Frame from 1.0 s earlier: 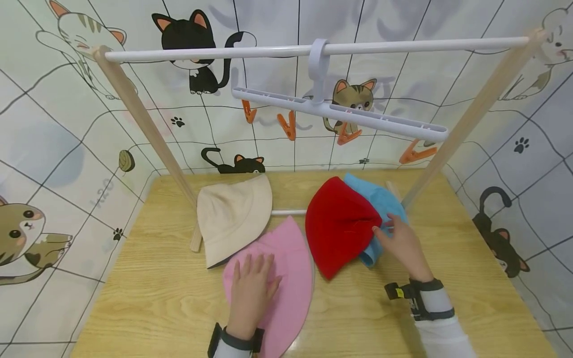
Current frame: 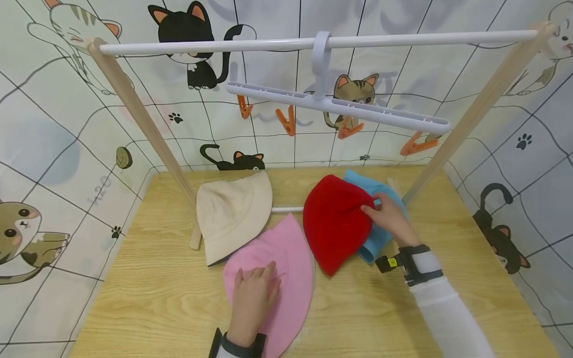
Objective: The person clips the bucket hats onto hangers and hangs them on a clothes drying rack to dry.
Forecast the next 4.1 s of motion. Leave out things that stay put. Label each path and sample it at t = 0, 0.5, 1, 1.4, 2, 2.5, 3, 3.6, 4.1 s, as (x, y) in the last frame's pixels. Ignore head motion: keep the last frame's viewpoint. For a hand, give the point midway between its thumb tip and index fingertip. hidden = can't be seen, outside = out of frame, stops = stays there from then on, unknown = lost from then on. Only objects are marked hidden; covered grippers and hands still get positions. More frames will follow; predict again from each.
red bucket hat: (336, 221) (339, 214) (346, 221) (339, 229) (337, 219) (338, 214) (343, 208) stops
left hand: (280, 272) (285, 257) (317, 217) (331, 200) (338, 197) (343, 189) (345, 181) stops
right hand: (371, 204) (363, 188) (355, 190) (342, 200) (347, 191) (359, 183) (392, 171) (424, 149) (416, 138)

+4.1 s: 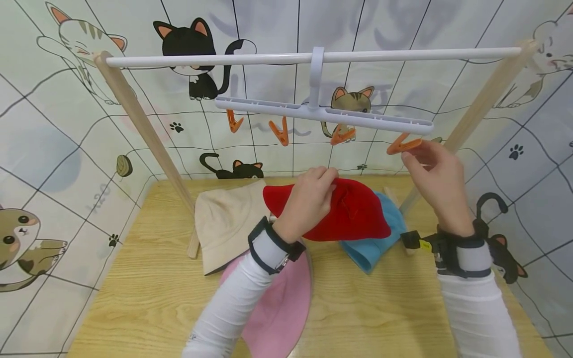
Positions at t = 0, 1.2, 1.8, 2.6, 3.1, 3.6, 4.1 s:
red bucket hat: (340, 212) (354, 205) (363, 201) (366, 194) stops
white hanger with orange clips: (314, 111) (314, 113) (312, 113) (307, 116) (305, 118) stops
left hand: (342, 185) (357, 175) (368, 169) (374, 160) stops
right hand: (410, 147) (407, 128) (401, 126) (396, 135) (396, 133) (393, 136) (390, 136)

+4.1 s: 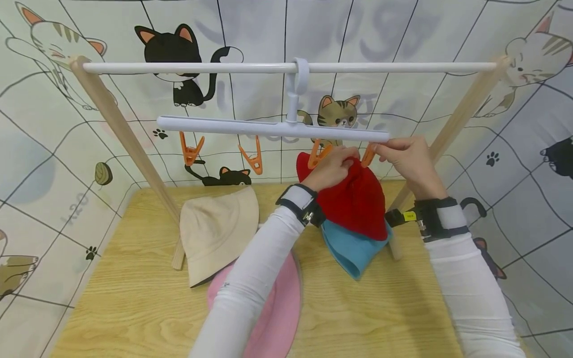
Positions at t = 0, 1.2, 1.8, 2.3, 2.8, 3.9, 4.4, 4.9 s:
red bucket hat: (353, 199) (348, 199) (345, 198) (339, 202) stops
white hanger with orange clips: (291, 128) (281, 123) stops
left hand: (361, 162) (359, 158) (348, 154) (336, 163) (322, 177) (306, 212) (302, 219) (301, 221)
right hand: (376, 144) (369, 147) (368, 148) (370, 159) (377, 174) (392, 223) (397, 228) (396, 229)

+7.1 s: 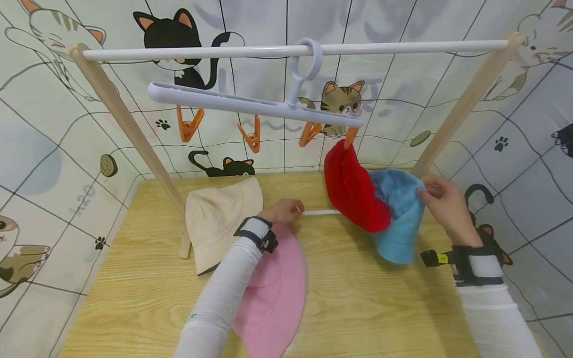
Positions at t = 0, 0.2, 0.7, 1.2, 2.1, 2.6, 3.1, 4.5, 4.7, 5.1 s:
light blue bucket hat: (399, 212) (403, 212) (412, 211) (417, 210) (433, 219) (434, 235) (427, 259) (353, 259) (348, 254) (338, 235)
left hand: (306, 213) (305, 213) (304, 213) (304, 214) (304, 215) (304, 216) (303, 216) (301, 213) (298, 209) (295, 190)
right hand: (424, 186) (427, 184) (441, 178) (450, 172) (468, 180) (462, 202) (450, 234) (373, 238) (366, 231) (353, 206)

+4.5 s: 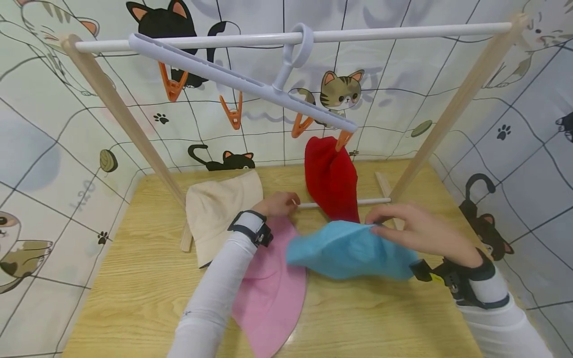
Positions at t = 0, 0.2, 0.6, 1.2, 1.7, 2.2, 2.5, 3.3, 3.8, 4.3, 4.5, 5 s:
light blue bucket hat: (353, 251) (348, 245) (338, 227) (325, 206) (317, 198) stops
white hanger with orange clips: (276, 94) (276, 94) (276, 94) (276, 94) (279, 96) (277, 95) (280, 96) (289, 97) (290, 98) (296, 99) stops
left hand: (301, 206) (298, 202) (294, 183) (297, 138) (305, 128) (314, 120) (319, 120) (327, 119) (325, 123) stops
right hand: (373, 230) (366, 223) (352, 198) (338, 170) (327, 164) (323, 164) (323, 164) (321, 163) (320, 157) (319, 149) (320, 146) (322, 144)

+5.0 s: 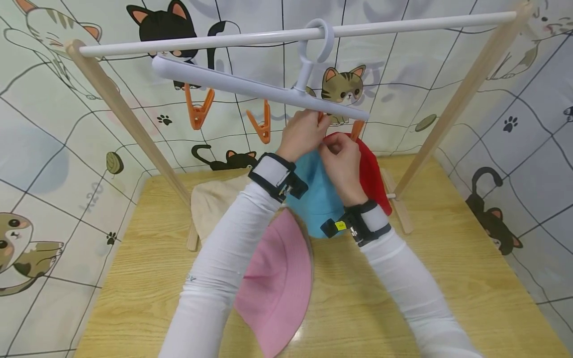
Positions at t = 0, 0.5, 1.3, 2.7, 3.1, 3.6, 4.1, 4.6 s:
light blue bucket hat: (318, 194) (321, 185) (320, 186) (314, 179) stops
left hand: (330, 120) (331, 121) (340, 115) (344, 115) (341, 114) (327, 123) (312, 144) (299, 166)
right hand: (323, 141) (328, 133) (331, 136) (341, 150) (341, 159) (343, 169) (345, 176) (345, 181)

